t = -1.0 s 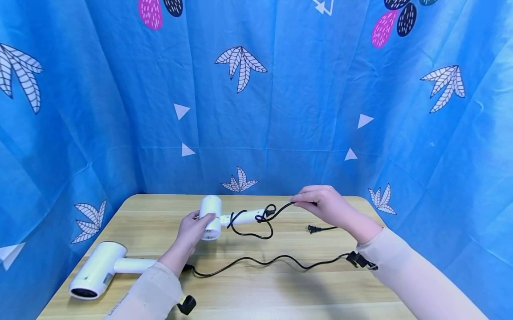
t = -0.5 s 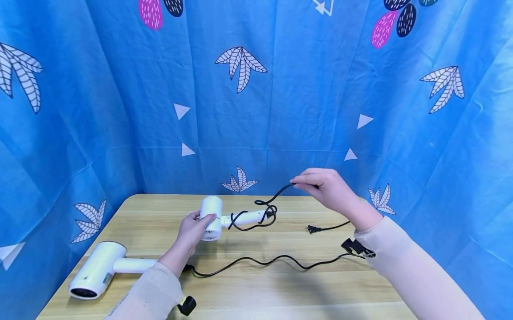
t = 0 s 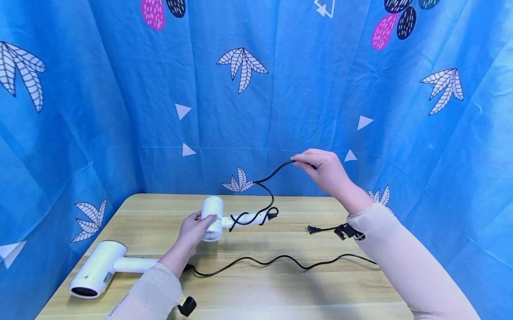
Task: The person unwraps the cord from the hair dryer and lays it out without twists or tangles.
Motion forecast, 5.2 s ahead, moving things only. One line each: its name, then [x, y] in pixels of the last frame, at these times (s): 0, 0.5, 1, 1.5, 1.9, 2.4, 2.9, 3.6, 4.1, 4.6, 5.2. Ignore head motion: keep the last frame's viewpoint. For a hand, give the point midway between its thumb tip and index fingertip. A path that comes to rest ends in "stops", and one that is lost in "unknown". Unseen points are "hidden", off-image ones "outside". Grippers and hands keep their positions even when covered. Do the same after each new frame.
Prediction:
black power cord: [293, 161] [289, 148] [291, 147] [295, 162] [299, 179] [305, 193] [315, 203] [328, 221] [332, 229] [340, 234] [341, 236]
right hand: [291, 163] [287, 149] [288, 147] [292, 164] [295, 181] [301, 195] [312, 205] [325, 223] [331, 232] [338, 238] [341, 239]

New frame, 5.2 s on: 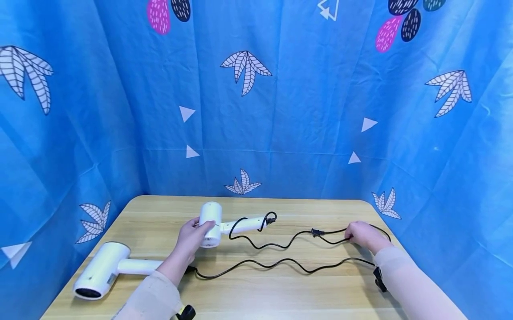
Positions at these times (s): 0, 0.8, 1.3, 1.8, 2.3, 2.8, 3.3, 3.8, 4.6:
black power cord: [345, 240] [346, 241] [345, 240] [340, 234] [321, 225] [300, 234] [319, 224] stops
right hand: [345, 242] [349, 242] [347, 240] [339, 234] [318, 229] [296, 230] [276, 235] [260, 242] [249, 246]

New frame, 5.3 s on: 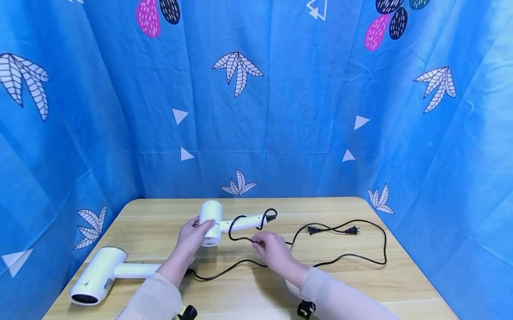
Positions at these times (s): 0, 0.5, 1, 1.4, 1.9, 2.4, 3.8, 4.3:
small white hair dryer: [224, 227] [223, 227] [222, 228] [223, 228] [223, 228] [222, 228] [215, 226] [211, 226]
black power cord: [311, 223] [309, 226] [309, 226] [297, 245] [300, 239] [302, 242] [308, 250] [310, 246]
left hand: [204, 220] [203, 220] [203, 220] [204, 220] [203, 220] [201, 220] [192, 219] [189, 220]
right hand: [248, 245] [251, 240] [261, 224] [268, 209] [273, 199] [275, 206] [278, 228] [281, 228]

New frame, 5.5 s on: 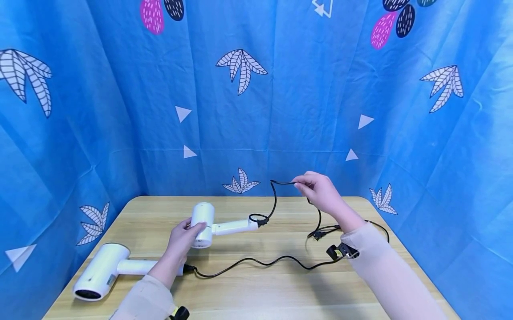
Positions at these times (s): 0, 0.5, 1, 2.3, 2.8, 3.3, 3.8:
small white hair dryer: [216, 229] [213, 231] [207, 235] [180, 235] [179, 235] [177, 238] [175, 237]
black power cord: [309, 202] [318, 195] [330, 194] [336, 195] [335, 204] [329, 211] [326, 215]
left hand: [195, 222] [193, 222] [187, 225] [158, 226] [156, 225] stops
right hand: [291, 185] [304, 174] [320, 173] [335, 196] [332, 205] [327, 212] [324, 215]

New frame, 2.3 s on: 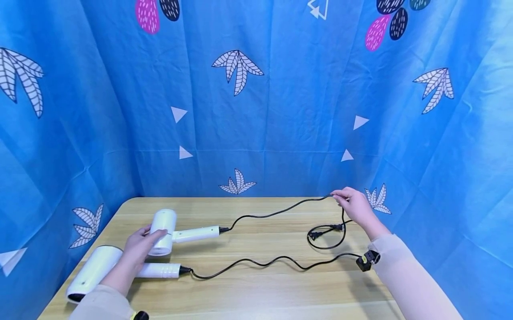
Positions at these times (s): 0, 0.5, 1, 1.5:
black power cord: [332, 195] [330, 204] [325, 211] [322, 215]
right hand: [331, 196] [328, 204] [323, 212] [320, 215]

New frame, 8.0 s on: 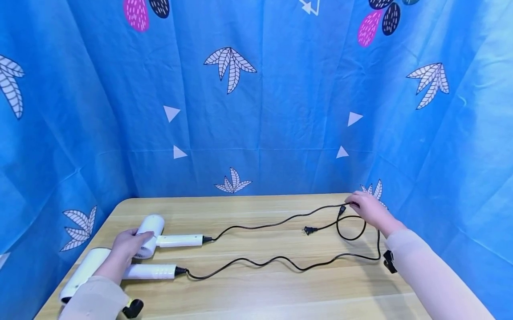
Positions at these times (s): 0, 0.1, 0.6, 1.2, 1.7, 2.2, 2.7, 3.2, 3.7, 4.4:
black power cord: [322, 208] [322, 212] [321, 217] [319, 222] [319, 233] [318, 239] [318, 242] stops
right hand: [345, 204] [348, 206] [354, 208] [347, 209] [350, 223] [351, 233] [345, 239] [344, 240] [345, 236] [337, 223]

